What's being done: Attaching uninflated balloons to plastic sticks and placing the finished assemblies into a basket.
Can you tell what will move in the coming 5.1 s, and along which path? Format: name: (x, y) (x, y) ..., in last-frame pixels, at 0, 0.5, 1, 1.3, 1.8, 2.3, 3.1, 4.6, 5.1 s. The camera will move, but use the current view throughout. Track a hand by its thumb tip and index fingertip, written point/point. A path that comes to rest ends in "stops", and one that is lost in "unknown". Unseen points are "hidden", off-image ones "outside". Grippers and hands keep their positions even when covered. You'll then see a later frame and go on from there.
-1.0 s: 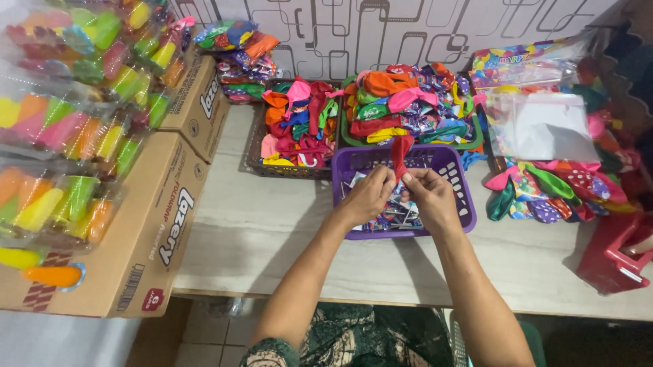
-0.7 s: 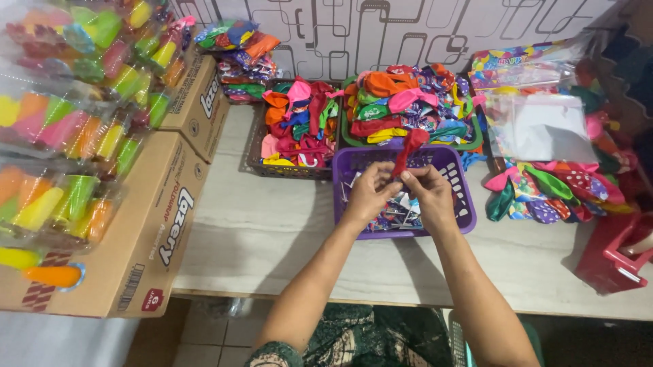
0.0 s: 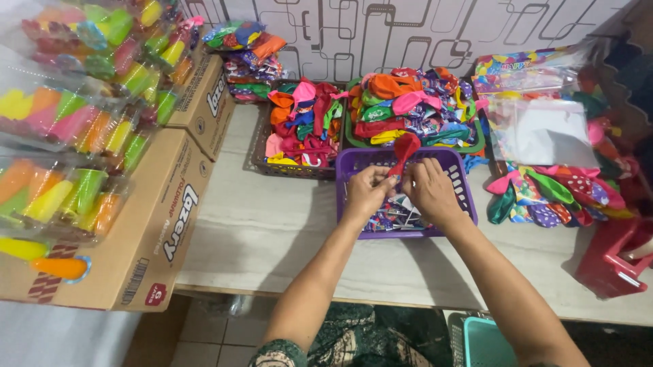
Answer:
red balloon on a stick: (404, 152) (391, 149) (383, 172) (401, 131) (406, 76) (404, 75) (399, 77) stops
left hand: (396, 181)/(393, 173) (395, 160)/(387, 159) (357, 134)/(372, 150) (389, 125)/(389, 112) (387, 83)/(393, 70) (390, 89)/(394, 63) (393, 193)/(400, 184) (397, 183)/(396, 176) (396, 182)/(393, 176)
right hand: (408, 175)/(412, 174) (399, 182)/(403, 170) (399, 192)/(400, 178) (430, 141)/(440, 129) (428, 75)/(422, 67) (431, 80)/(430, 66) (417, 210)/(404, 199) (428, 171)/(422, 163) (401, 192)/(406, 183)

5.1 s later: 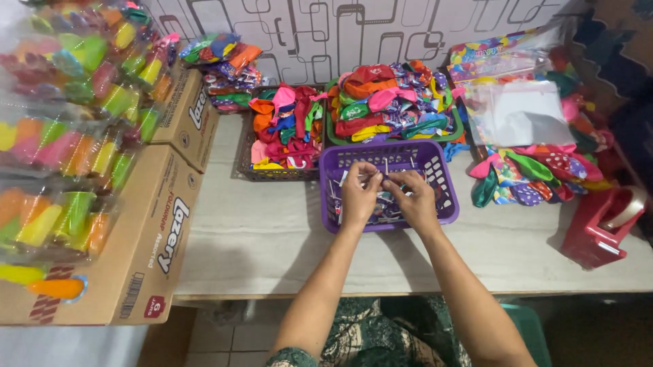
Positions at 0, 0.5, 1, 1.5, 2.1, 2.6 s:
white plastic stick with wrapped end: (386, 172) (369, 160) (343, 139) (344, 146) (376, 169) (387, 184)
red uninflated balloon: hidden hidden hidden hidden (361, 141) (374, 163)
left hand: (378, 175)/(375, 170) (367, 176)/(369, 167) (295, 130)/(296, 126) (295, 114)/(294, 114) (370, 153)/(354, 137) (384, 176)/(369, 156)
right hand: (383, 184)/(388, 175) (368, 173)/(370, 166) (346, 152)/(348, 151) (349, 157)/(351, 157) (380, 180)/(382, 180) (385, 190)/(387, 186)

